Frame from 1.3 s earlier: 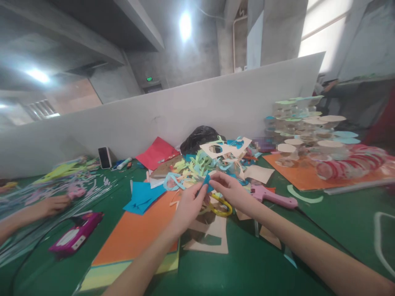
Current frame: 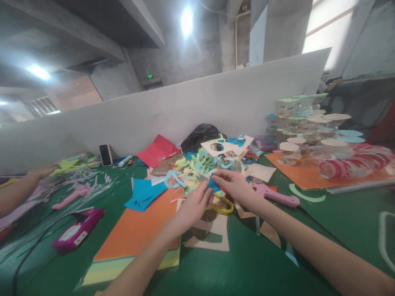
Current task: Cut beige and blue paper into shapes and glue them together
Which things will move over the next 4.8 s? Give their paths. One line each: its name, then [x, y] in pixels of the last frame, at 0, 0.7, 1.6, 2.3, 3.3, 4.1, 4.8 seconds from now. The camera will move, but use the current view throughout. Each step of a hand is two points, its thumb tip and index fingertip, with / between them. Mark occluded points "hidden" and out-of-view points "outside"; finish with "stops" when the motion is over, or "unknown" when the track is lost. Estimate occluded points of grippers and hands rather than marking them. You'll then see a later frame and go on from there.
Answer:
small blue paper piece: [213, 183] [209, 176] [204, 174] [199, 174] [174, 167] [182, 167] [183, 166]
yellow and red scissors: [220, 202] [220, 202] [220, 202] [217, 197] [222, 189] [221, 193] [220, 193]
left hand: [212, 188]/[212, 196] [207, 183]/[206, 180] [202, 181]/[201, 177] [198, 177]/[197, 183] [175, 168]/[177, 177] [184, 169]/[183, 174] [184, 170]/[184, 174]
right hand: [212, 177]/[212, 181] [206, 188]/[210, 189] [228, 166]/[230, 171] [215, 192]/[221, 189] [208, 193]/[216, 192] [206, 198]/[216, 198] [208, 198]/[214, 199]

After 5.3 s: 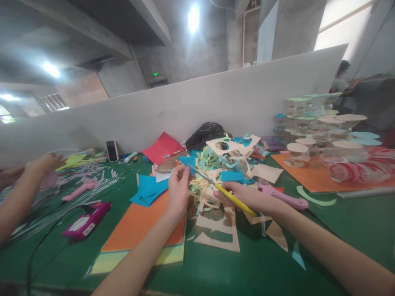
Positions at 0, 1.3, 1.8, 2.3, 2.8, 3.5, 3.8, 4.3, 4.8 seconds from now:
small blue paper piece: [188, 164] [194, 165] [195, 166] [196, 166] [197, 169] [198, 172] [188, 175] hidden hidden
yellow and red scissors: [225, 192] [223, 193] [225, 192] [225, 192] [226, 192] [228, 188] [234, 176] [235, 178] [234, 186]
left hand: [189, 167]/[188, 172] [194, 168]/[193, 174] [197, 170]/[195, 177] [199, 171]/[197, 180] [201, 174]/[198, 184] [204, 174]/[200, 186] [198, 170]/[195, 175] [223, 195]/[228, 188] [218, 195]/[224, 192]
right hand: [212, 197]/[220, 198] [209, 196]/[220, 198] [210, 194]/[222, 199] [210, 193]/[221, 199] [210, 195]/[223, 199] [212, 189]/[230, 195] [218, 175]/[236, 189] [218, 179]/[231, 188] [217, 180]/[230, 190]

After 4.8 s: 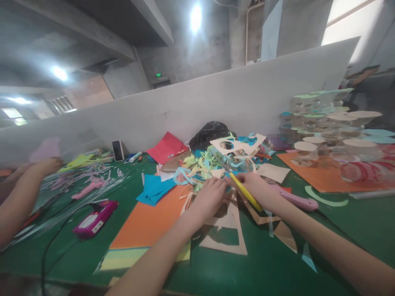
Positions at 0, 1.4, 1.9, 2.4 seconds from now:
yellow and red scissors: [239, 185] [234, 193] stops
left hand: [222, 194]/[228, 191] [203, 176]/[203, 168] [203, 178]/[204, 167] [208, 174]/[204, 171]

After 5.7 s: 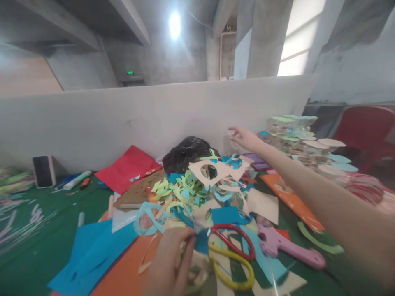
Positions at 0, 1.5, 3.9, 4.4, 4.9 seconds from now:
small blue paper piece: hidden [196, 260] outside stops
pink hot glue gun: [287, 247] [287, 247] [315, 189] [268, 231] [271, 239]
small clear plastic cup: [235, 144] [205, 220] [210, 235] [208, 231] [211, 230]
right hand: [232, 138]/[229, 130] [218, 227]/[205, 214] [296, 199]/[297, 207] [257, 251]/[254, 255] [259, 259]/[243, 239]

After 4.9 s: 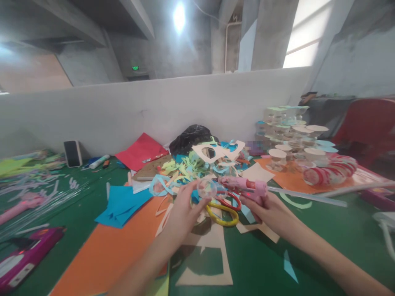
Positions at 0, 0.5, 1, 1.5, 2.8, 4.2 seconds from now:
left hand: [207, 196]/[202, 184] [208, 196]/[203, 183] [205, 195]/[200, 182] [201, 191]/[194, 180] [200, 191]/[195, 180] [209, 201]/[205, 189]
right hand: [236, 195]/[229, 190] [237, 196]/[240, 206] [237, 196]/[236, 204] [236, 201]/[230, 202] [239, 200]/[238, 206] [238, 203]/[258, 222]

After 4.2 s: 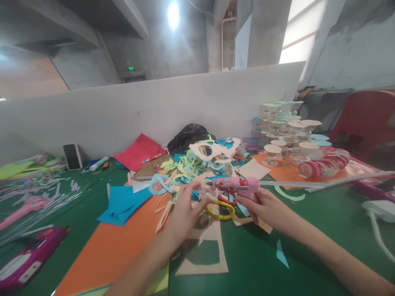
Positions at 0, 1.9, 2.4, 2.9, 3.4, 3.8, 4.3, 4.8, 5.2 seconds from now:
small blue paper piece: [196, 195] [196, 195] [196, 195] [199, 175] [207, 168] [202, 171] [211, 171] [207, 176] [200, 170]
pink hot glue gun: [239, 185] hidden hidden [264, 203] stops
small clear plastic cup: [209, 189] [167, 178] [171, 179] [173, 179] [186, 177] [185, 179] [194, 182] [196, 182] [192, 182]
left hand: [206, 197]/[202, 186] [172, 171]/[168, 170] [177, 175]/[172, 171] [181, 176]/[176, 172] [190, 182]/[185, 174] [192, 183]/[187, 175] [197, 188]/[191, 176] [199, 190]/[194, 177] [196, 186]/[190, 176]

